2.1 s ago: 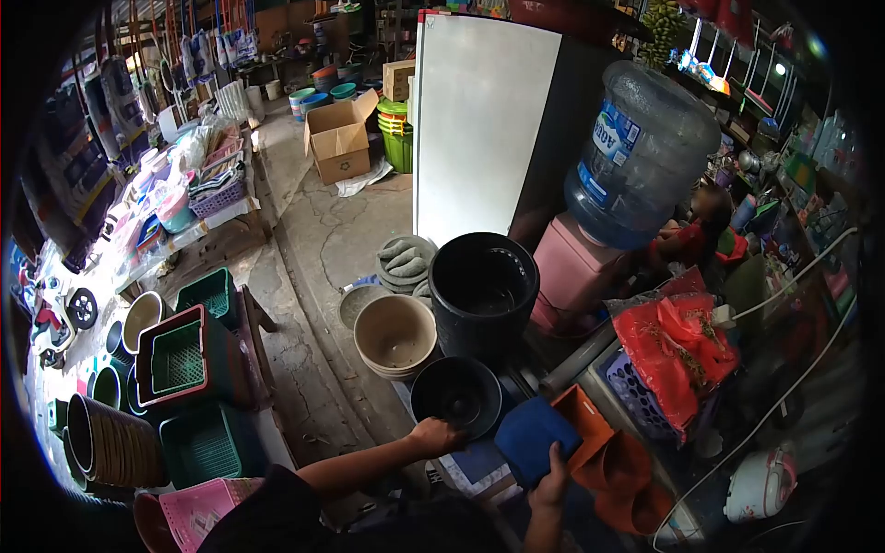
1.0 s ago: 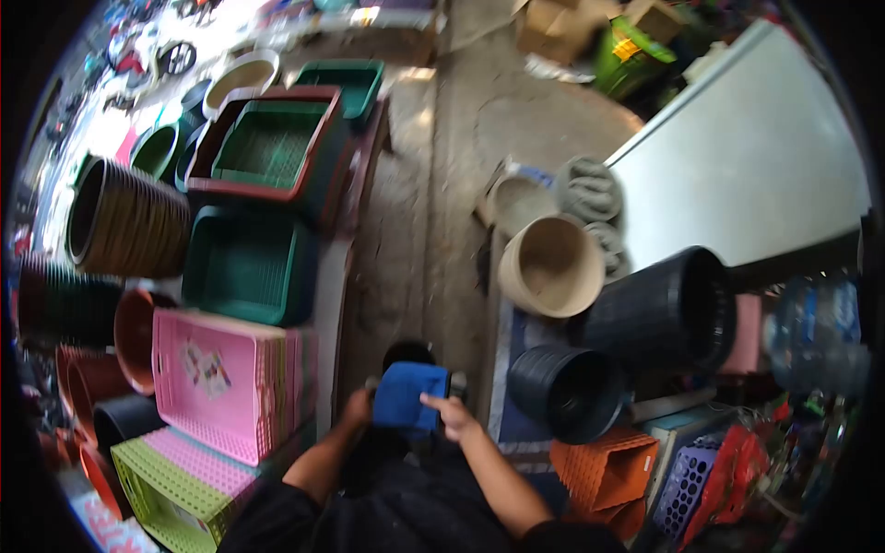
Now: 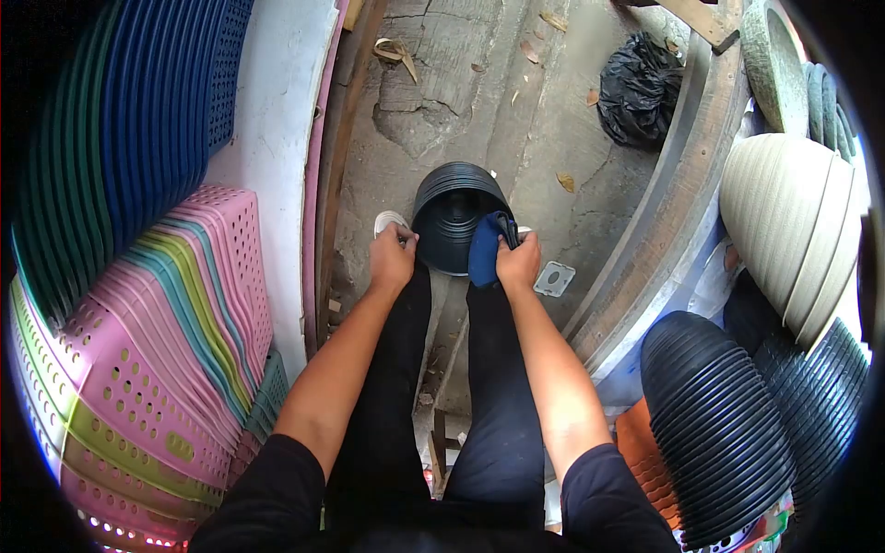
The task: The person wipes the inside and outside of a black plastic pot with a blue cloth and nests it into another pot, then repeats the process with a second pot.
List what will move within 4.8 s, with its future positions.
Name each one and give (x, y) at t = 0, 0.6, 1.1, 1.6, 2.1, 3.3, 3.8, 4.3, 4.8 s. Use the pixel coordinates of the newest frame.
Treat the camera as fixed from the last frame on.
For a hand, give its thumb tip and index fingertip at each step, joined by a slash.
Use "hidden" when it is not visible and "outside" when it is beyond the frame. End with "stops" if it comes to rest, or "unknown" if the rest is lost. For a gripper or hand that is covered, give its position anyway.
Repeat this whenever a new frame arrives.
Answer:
blue cloth: (487, 249) (492, 244) (498, 278) (578, 506) hidden hidden hidden hidden hidden
black ribbed plastic pot: (458, 225) (460, 223) (465, 252) outside hidden hidden hidden hidden hidden
left hand: (417, 237)/(404, 229) (418, 239)/(407, 224) (419, 253)/(402, 225) outside/(417, 456) unknown
right hand: (502, 239)/(520, 237) (507, 241)/(521, 230) (522, 268)/(532, 252) (611, 497)/(631, 468) unknown

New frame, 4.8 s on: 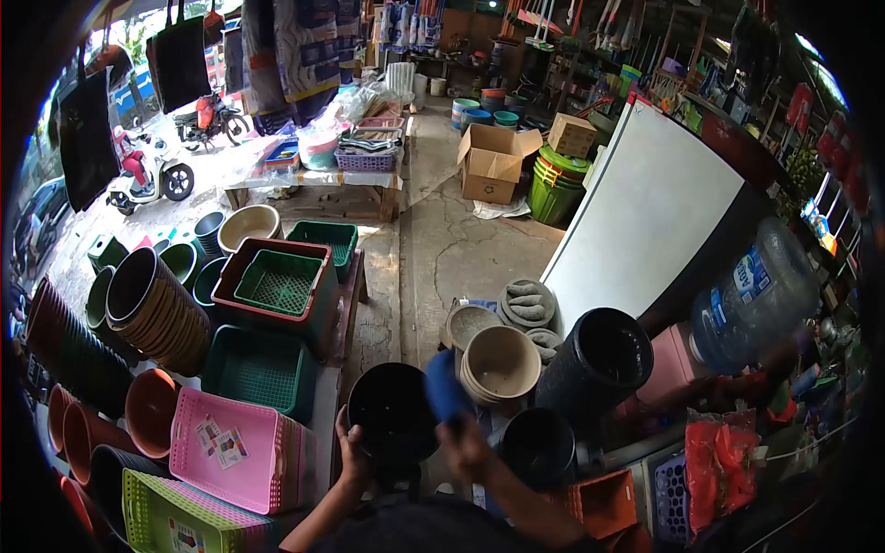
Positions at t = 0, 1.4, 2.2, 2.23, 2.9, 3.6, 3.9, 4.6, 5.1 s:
blue cloth: (445, 388) (403, 409) (426, 407) (429, 404) (510, 430) (595, 484) (584, 476) (416, 490) (414, 476)
black ribbed plastic pot: (394, 412) (412, 455) (420, 441) (424, 438) (460, 418) (538, 441) stops
left hand: (355, 429)/(351, 406) (374, 426)/(392, 434) (398, 410)/(415, 420) (405, 415)/(418, 425) (465, 423)/(461, 419) (520, 482)/(517, 470) (517, 489)/(527, 474) (367, 494)/(362, 492) (376, 476)/(371, 471)
right hand: (442, 440)/(446, 408) (411, 430)/(404, 395) (422, 452)/(409, 406) (429, 442)/(421, 399) (499, 465)/(508, 446) (599, 501)/(602, 483) (594, 489)/(592, 475) (419, 481)/(421, 486) (418, 471)/(422, 470)

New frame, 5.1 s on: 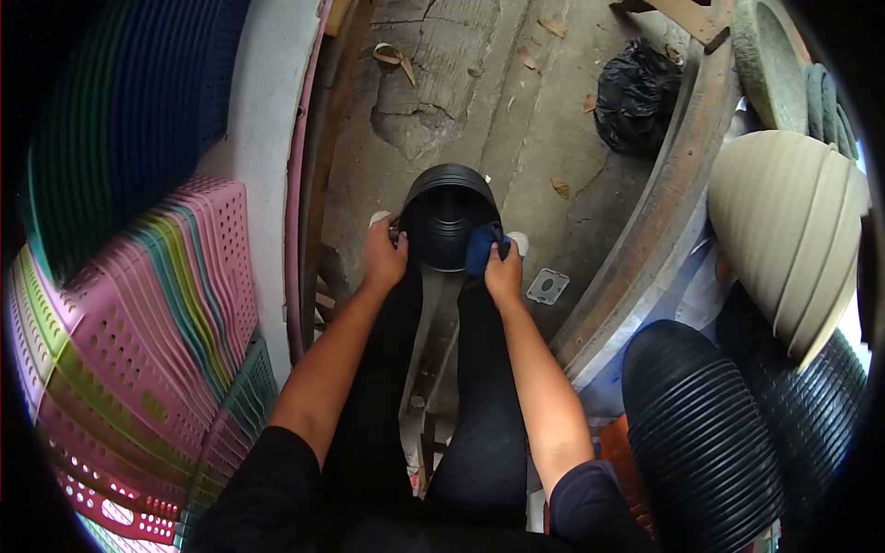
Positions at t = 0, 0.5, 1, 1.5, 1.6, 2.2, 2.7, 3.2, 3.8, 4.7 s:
blue cloth: (483, 249) (474, 259) (466, 266) (475, 307) (484, 350) outside hidden hidden hidden hidden
black ribbed plastic pot: (449, 223) (441, 227) (441, 233) (444, 273) (448, 326) outside hidden hidden hidden hidden
left hand: (405, 235)/(397, 217) (410, 234)/(393, 213) (413, 236)/(392, 212) (403, 248)/(391, 230) (396, 304)/(389, 241) unknown
right hand: (494, 245)/(503, 237) (490, 247)/(499, 250) (483, 254)/(493, 255) (493, 311)/(511, 296) (509, 349)/(522, 345) unknown

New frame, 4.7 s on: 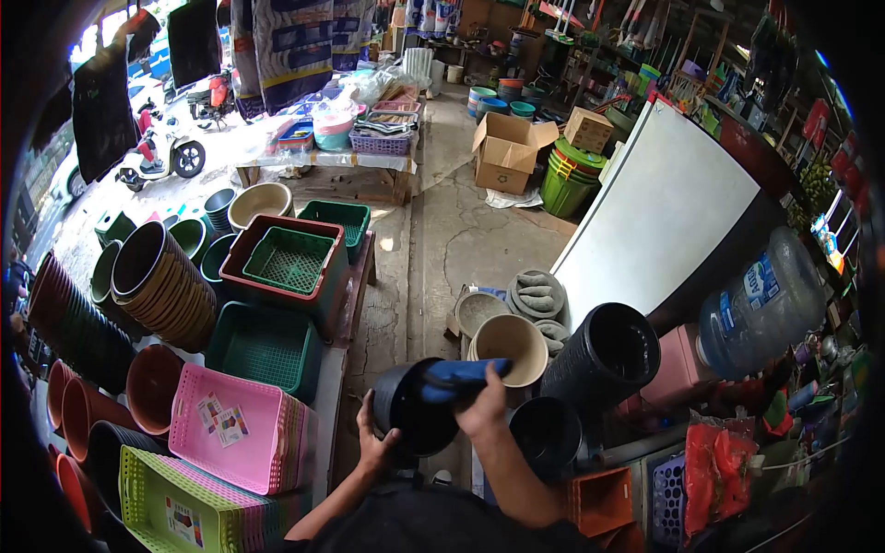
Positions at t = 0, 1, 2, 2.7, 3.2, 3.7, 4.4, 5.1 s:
blue cloth: (460, 377) (440, 437) (493, 357) (462, 348) (461, 372) (515, 412) (618, 486) (578, 437)
black ribbed plastic pot: (415, 408) (433, 425) (419, 376) (441, 401) (430, 383) (462, 399) (547, 431) (540, 431)
left hand: (397, 435)/(369, 393) (420, 456)/(416, 429) (343, 364)/(383, 361) (418, 401)/(425, 402) (418, 392)/(427, 396) (451, 402)/(451, 396) (529, 475)/(530, 462) (516, 477)/(526, 466)
right hand: (493, 362)/(464, 360) (461, 437)/(441, 413) (459, 391)/(449, 383) (464, 376)/(460, 360) (460, 401)/(474, 360) (510, 441)/(518, 421) (638, 495)/(632, 481) (594, 445)/(586, 434)

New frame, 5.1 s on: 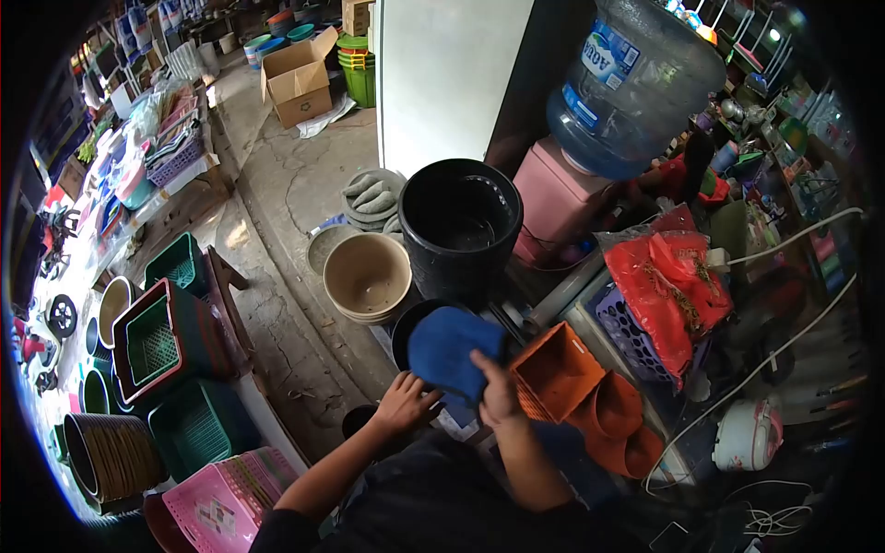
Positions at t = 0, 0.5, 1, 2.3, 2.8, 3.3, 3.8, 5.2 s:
blue cloth: (454, 351) (367, 434) (385, 423) (381, 426) (382, 431) (346, 413) hidden (305, 410)
black ribbed plastic pot: (361, 422) (361, 422) (361, 422) (361, 428) (354, 439) (322, 447) (287, 445) (267, 441)
left hand: (436, 411)/(438, 395) (350, 478)/(344, 473) (354, 454)/(349, 454) (351, 439)/(345, 439) (333, 447)/(330, 440) (307, 471)/(300, 451) (278, 492)/(249, 449) (259, 486)/(235, 448)
right hand: (477, 353)/(466, 340) (364, 425)/(376, 437) (381, 415)/(388, 413) (381, 422)/(386, 413) (380, 422)/(382, 415) (349, 411)/(346, 411) (324, 464)/(324, 451) (317, 426)/(304, 405)

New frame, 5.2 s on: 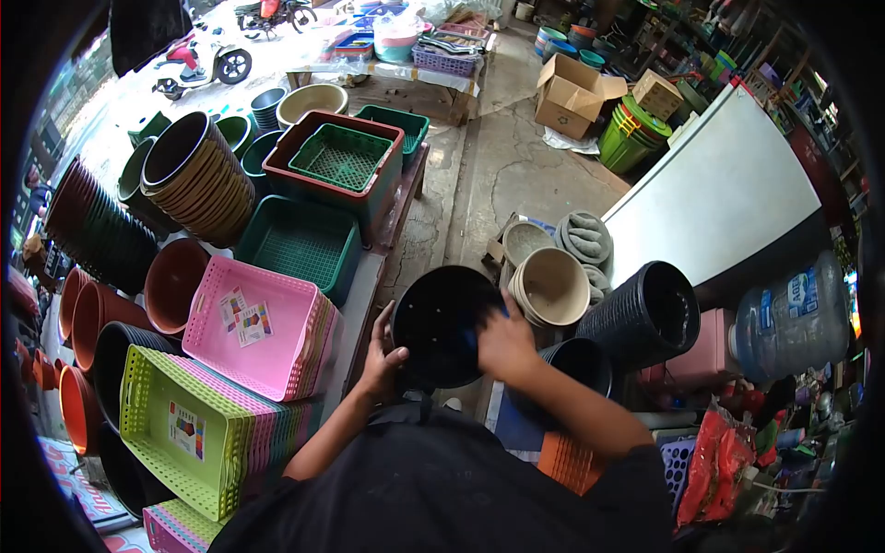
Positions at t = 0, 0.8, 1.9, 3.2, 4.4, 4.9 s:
blue cloth: (477, 333) (568, 285) (513, 324) (507, 312) (492, 285) (536, 326)
black ribbed plastic pot: (445, 326) (430, 311) (490, 348) (477, 269) (480, 315) (494, 315)
left hand: (406, 351)/(388, 302) (386, 340)/(397, 318) (465, 363)/(455, 353) (418, 254)/(464, 249) (470, 313)/(469, 309) (485, 310)/(482, 307)
right hand: (477, 352)/(477, 329) (559, 312)/(578, 288) (529, 346)/(521, 307) (495, 327)/(513, 300) (497, 292)/(504, 269) (533, 351)/(528, 339)

